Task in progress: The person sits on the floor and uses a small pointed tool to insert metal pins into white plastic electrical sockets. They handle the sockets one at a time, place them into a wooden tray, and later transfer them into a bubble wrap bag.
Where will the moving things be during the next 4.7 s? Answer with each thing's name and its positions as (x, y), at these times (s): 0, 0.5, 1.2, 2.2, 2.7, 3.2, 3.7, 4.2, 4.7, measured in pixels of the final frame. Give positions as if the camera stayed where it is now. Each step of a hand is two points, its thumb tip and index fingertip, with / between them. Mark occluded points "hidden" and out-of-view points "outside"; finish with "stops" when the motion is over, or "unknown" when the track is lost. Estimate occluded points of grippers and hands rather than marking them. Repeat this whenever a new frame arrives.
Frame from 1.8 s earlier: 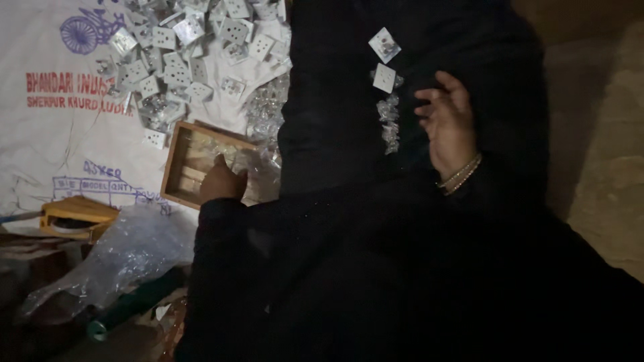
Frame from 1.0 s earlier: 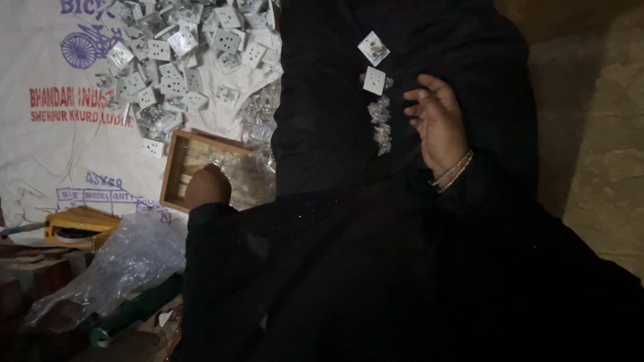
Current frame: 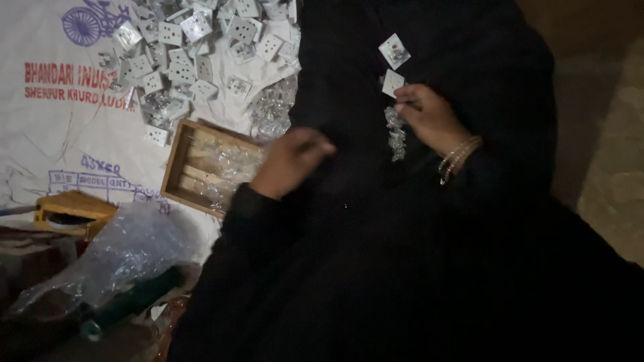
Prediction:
white plastic socket: (392, 83) (389, 57) (409, 136) (426, 160) (434, 166) (434, 163) (422, 171) (423, 163) (412, 166)
small pointed tool: hidden (381, 121) (391, 144) (381, 180) (381, 181) (380, 181) (379, 181) stops
left hand: (325, 149)/(323, 148) (393, 132)/(389, 134) (387, 149)/(388, 142) (437, 186)/(409, 180) (442, 189)/(417, 192) (439, 186)/(412, 200) (444, 201)/(408, 177) (431, 171)/(409, 180) (428, 180)/(401, 180)
right hand: (397, 107)/(398, 93) (389, 69)/(388, 46) (425, 119)/(408, 109) (430, 139)/(432, 142) (455, 133)/(434, 151) (454, 138)/(427, 139) (428, 142)/(415, 158) (444, 155)/(411, 146) (421, 141)/(409, 172)

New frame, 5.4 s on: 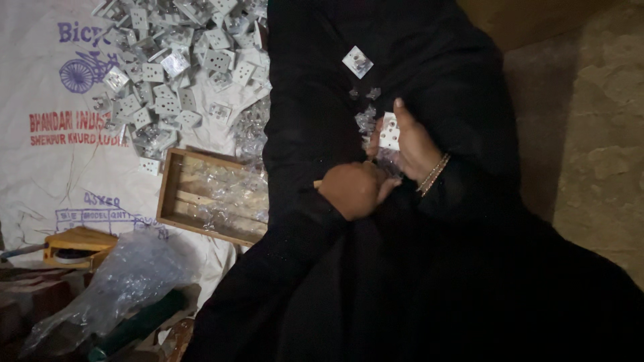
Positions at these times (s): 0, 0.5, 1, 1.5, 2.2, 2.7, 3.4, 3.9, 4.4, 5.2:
white plastic socket: (389, 132) (381, 142) (388, 126) (391, 122) (383, 137) (388, 148) (362, 128) (373, 131) (367, 150) (363, 144)
small pointed tool: (347, 179) (356, 159) (366, 138) (360, 140) (354, 142) hidden hidden hidden hidden (344, 134)
clear plastic wrapper: (386, 161) (388, 175) (381, 164) (366, 130) (360, 139) (315, 115) (339, 135) (353, 149) hidden hidden
left hand: (400, 186)/(380, 179) (376, 149)/(372, 133) (382, 149)/(366, 129) (378, 142)/(363, 127) (367, 147)/(368, 149) (317, 120)/(320, 123) (344, 130)/(344, 137) (354, 136)/(354, 142) (354, 146)/(352, 135) (357, 150)/(347, 140)
right hand: (403, 99)/(379, 129) (385, 114)/(366, 140) (403, 99)/(377, 116) (406, 96)/(382, 107) (387, 108)/(380, 122) (391, 113)/(386, 133) (362, 138)/(361, 115) (367, 138)/(365, 117) (358, 167)/(352, 115) (364, 159)/(355, 122)

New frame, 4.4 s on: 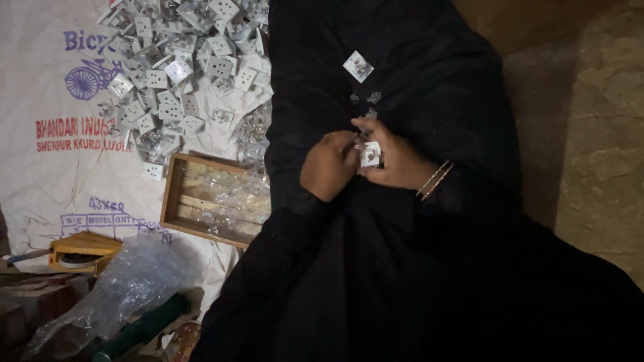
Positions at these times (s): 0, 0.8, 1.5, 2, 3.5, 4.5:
white plastic socket: (370, 154) (366, 147) (366, 149) (364, 151) (379, 119) (373, 116)
small pointed tool: hidden (347, 138) (352, 145) (338, 142) (321, 133) hidden
clear plastic wrapper: hidden hidden hidden hidden (351, 141) (360, 128)
left hand: (357, 150)/(355, 139) (360, 154)/(350, 144) (353, 152)/(349, 150) (343, 154)/(344, 158) (338, 138)/(341, 141) (366, 129)/(364, 128)
right hand: (361, 171)/(355, 119) (367, 163)/(358, 126) (366, 164)/(359, 128) (355, 165)/(352, 131) (373, 131)/(380, 111) (364, 139)/(354, 109)

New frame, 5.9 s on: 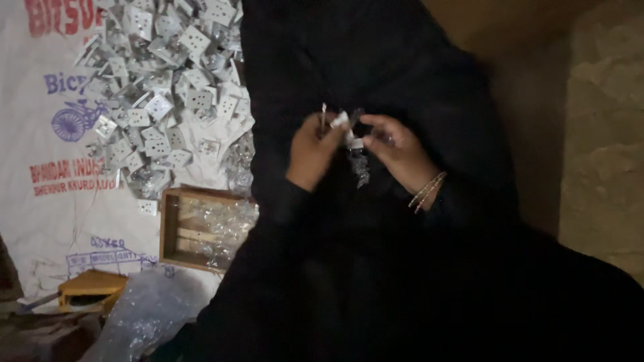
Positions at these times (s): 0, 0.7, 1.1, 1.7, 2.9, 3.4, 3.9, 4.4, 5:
white plastic socket: (340, 122) (360, 182) (363, 191) (368, 193) (367, 188) (365, 181) (359, 188) (360, 187) (353, 189)
small pointed tool: (323, 115) (331, 202) (336, 205) hidden hidden (347, 216) (311, 218) (313, 218) hidden
left hand: (345, 124)/(338, 119) (329, 211)/(326, 198) (361, 235)/(326, 211) (370, 232)/(353, 223) (361, 209)/(351, 236) (369, 231)/(342, 229) (372, 230)/(327, 204) (370, 222)/(332, 201) (347, 205)/(343, 221)
right hand: (366, 140)/(362, 122) (364, 171)/(342, 183) (354, 177)/(344, 189) (359, 175)/(343, 196) (361, 179)/(358, 180) (366, 168)/(349, 178) (354, 176)/(345, 181) (353, 175)/(350, 181) (352, 178)/(336, 180)

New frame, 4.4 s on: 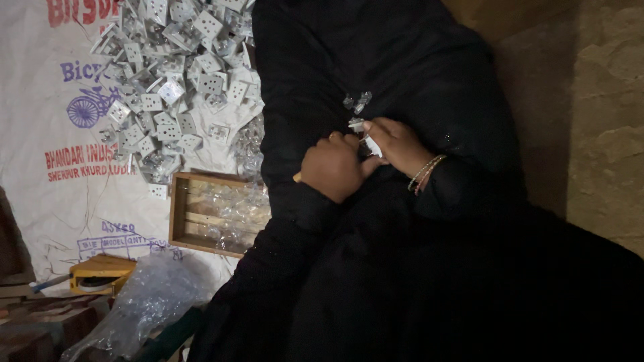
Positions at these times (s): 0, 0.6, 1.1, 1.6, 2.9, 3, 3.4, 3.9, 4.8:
white plastic socket: (372, 146) (365, 145) (363, 145) (367, 144) (384, 130) (376, 137) (369, 155) (368, 154) (365, 160)
small pointed tool: (329, 161) hidden hidden hidden hidden hidden hidden hidden (350, 143)
clear plastic wrapper: hidden hidden hidden hidden (379, 151) (365, 166) hidden hidden hidden
left hand: (384, 164)/(347, 146) (362, 142)/(357, 164) (363, 145)/(352, 154) (377, 162)/(361, 169) (351, 144)/(345, 139) (352, 144)/(343, 136) (364, 153)/(357, 141) (352, 152)/(346, 151) (345, 148)/(345, 149)
right hand: (367, 123)/(363, 134) (367, 120)/(350, 130) (366, 135)/(350, 135) (375, 126)/(362, 150) (375, 128)/(367, 130) (363, 156)/(361, 138) (359, 172)/(352, 157) (368, 172)/(352, 154) (360, 178)/(354, 161)

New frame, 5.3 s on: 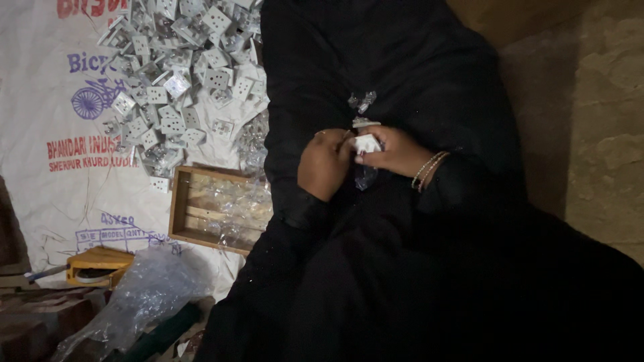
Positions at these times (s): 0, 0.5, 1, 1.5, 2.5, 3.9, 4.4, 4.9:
white plastic socket: (365, 123) (365, 123) (365, 123) (365, 123) (365, 123) (365, 123) (365, 123) (398, 120)
white plastic socket: (366, 145) (363, 137) (362, 134) (358, 154) (363, 168) (349, 137) hidden hidden
small pointed tool: (348, 134) (342, 130) (338, 128) (335, 126) hidden hidden hidden hidden
clear plastic wrapper: (366, 171) (374, 166) (372, 159) (374, 176) (376, 185) (371, 127) (372, 131) (415, 137)
left hand: (350, 139)/(347, 134) (349, 134)/(342, 136) (345, 135)/(344, 141) (348, 135)/(348, 140) (352, 149)/(358, 148) (346, 127)/(337, 137) outside (392, 127)/(390, 122)
right hand: (358, 161)/(355, 140) (359, 152)/(358, 144) (359, 147)/(356, 135) (362, 167)/(355, 161) (365, 181)/(358, 174) (376, 135)/(370, 114) (371, 119)/(366, 110) (409, 117)/(408, 110)

